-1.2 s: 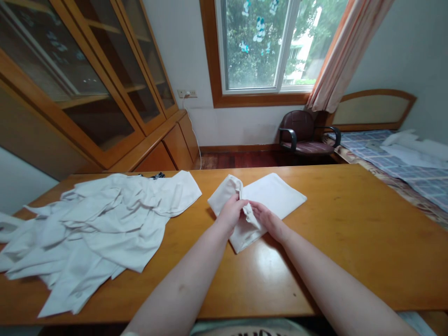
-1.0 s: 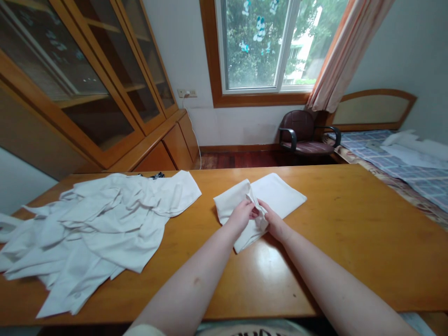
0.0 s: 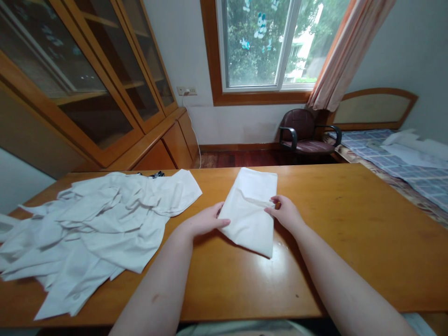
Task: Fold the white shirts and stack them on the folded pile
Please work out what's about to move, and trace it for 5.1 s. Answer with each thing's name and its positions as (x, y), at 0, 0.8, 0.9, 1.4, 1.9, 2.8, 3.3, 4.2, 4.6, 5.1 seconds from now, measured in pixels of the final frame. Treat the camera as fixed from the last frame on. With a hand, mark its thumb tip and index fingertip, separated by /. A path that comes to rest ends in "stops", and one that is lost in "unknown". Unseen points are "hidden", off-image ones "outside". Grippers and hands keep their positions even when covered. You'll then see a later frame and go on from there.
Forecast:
folded white shirt: (251, 210) (249, 209) (248, 209) (248, 210) (249, 211) (249, 211) (249, 210) (260, 203) stops
left hand: (229, 222)/(233, 206) (223, 231)/(216, 225) (225, 235)/(219, 226) (230, 201)/(229, 192) (227, 202)/(223, 193) (244, 218)/(247, 204) (236, 212)/(236, 199) (240, 231)/(239, 205) (243, 234)/(248, 222) (237, 227)/(239, 212)
right hand: (267, 208)/(270, 202) (269, 202)/(270, 209) (268, 202)/(270, 209) (267, 202)/(267, 200) (269, 201)/(269, 201) (259, 210)/(253, 202) (251, 221)/(252, 202) (261, 210)/(264, 195) (261, 213)/(262, 196) unknown

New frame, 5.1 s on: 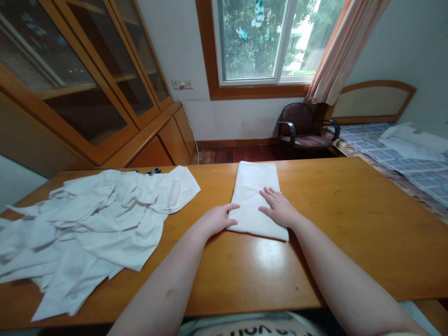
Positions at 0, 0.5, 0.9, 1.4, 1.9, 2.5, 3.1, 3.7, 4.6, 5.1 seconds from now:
folded white shirt: (258, 199) (253, 203) (252, 204) (252, 204) (250, 205) (251, 205) (254, 203) (247, 198) (250, 206) (247, 208)
left hand: (236, 223)/(239, 208) (248, 227)/(254, 215) (249, 232)/(238, 198) unknown

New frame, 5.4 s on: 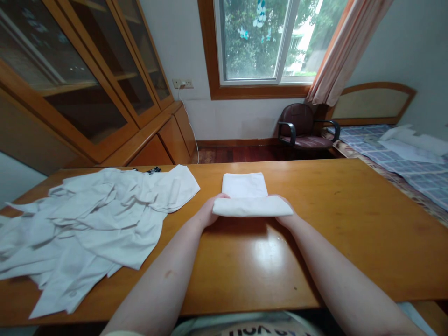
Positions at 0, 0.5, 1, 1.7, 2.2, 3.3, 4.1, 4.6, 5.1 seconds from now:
folded white shirt: (248, 197) (248, 190) (245, 194) (237, 211) (239, 212) (244, 227) stops
left hand: (229, 204)/(232, 202) (229, 198)/(226, 197) (226, 200)/(219, 187) (239, 208)/(230, 191) (223, 198)/(211, 189) (229, 200)/(225, 193) (224, 196)/(225, 193) (224, 196)/(225, 200) (228, 196)/(227, 199)
right hand: (265, 204)/(262, 203) (264, 198)/(265, 199) (267, 198)/(269, 187) (256, 225)/(254, 219) (264, 197)/(262, 192) (244, 231)/(244, 205) (254, 211)/(259, 201) (263, 201)/(264, 207) (262, 200)/(263, 206)

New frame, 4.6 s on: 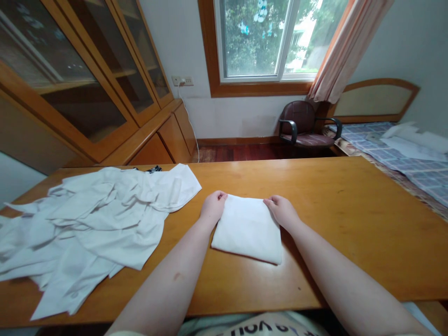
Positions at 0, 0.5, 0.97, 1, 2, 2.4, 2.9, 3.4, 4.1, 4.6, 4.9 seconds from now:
folded white shirt: (247, 228) (246, 228) (247, 228) (247, 228) (250, 231) (250, 230) (249, 231) (249, 232) (248, 231) (250, 209) (253, 207)
left hand: (225, 195)/(226, 199) (229, 195)/(228, 198) (229, 196)/(228, 199) (228, 197)/(227, 199) (246, 216)/(241, 200) (246, 219)/(247, 202) (246, 220)/(246, 203) (245, 237)/(244, 207) (227, 255)/(236, 206) (234, 208)/(224, 194) (248, 213)/(240, 196)
right hand: (265, 200)/(267, 206) (265, 199)/(266, 205) (265, 200)/(264, 205) (264, 200)/(264, 205) (248, 221)/(252, 201) (249, 223)/(252, 201) (247, 248)/(248, 204) (273, 264)/(251, 213) (256, 234)/(250, 211) (250, 216)/(260, 196) (257, 210)/(265, 198)

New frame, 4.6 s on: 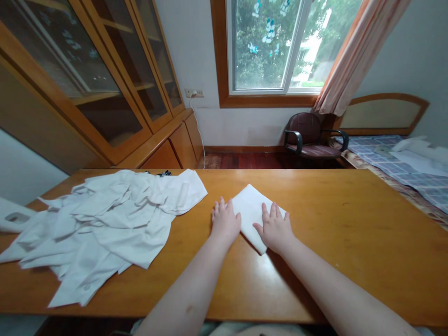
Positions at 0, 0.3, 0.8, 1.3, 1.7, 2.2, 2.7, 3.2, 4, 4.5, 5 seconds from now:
folded white shirt: (253, 217) (256, 215) (258, 218) (258, 215) (257, 216) (267, 214) (330, 207) (364, 203) (376, 198) stops
left hand: (238, 214)/(229, 200) (252, 220)/(244, 203) (251, 222)/(248, 203) (259, 229)/(252, 208) (255, 224)/(251, 207) (234, 206)/(238, 206) (236, 208)/(240, 208) (236, 209)/(240, 208) (238, 209)/(241, 211) (240, 210)/(243, 210) (208, 206)/(201, 199)
right hand: (254, 223)/(264, 204) (261, 218)/(269, 207) (266, 210)/(262, 198) (262, 211)/(259, 201) (259, 213)/(259, 200) (265, 213)/(269, 197) (327, 207)/(325, 193) (337, 201)/(339, 192) (330, 191)/(334, 183) (272, 202)/(276, 208) (272, 203)/(277, 209)

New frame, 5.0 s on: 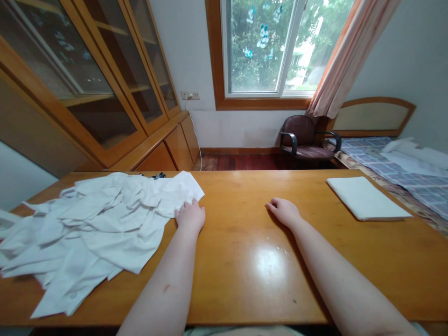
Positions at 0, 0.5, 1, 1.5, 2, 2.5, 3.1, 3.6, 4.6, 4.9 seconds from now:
crumpled white long-sleeved shirt: (141, 210) (151, 207) (151, 210) (152, 213) (166, 211) (180, 213) (194, 212) (197, 214) (219, 217) (223, 217)
left hand: (203, 208)/(196, 201) (234, 225)/(241, 212) (250, 266)/(267, 245) (249, 233)/(252, 236) (207, 210)/(200, 193) (219, 212)/(226, 206) (220, 217)/(218, 199) (209, 204)/(211, 206) (196, 199)/(193, 194) (204, 195)/(199, 185)
right hand: (267, 204)/(272, 209) (267, 204)/(272, 209) (251, 221)/(242, 218) (249, 226)/(248, 222) (287, 196)/(291, 196) (264, 207)/(264, 192) (281, 200)/(279, 203) (250, 229)/(243, 219) (266, 205)/(271, 208) (258, 214)/(259, 204)

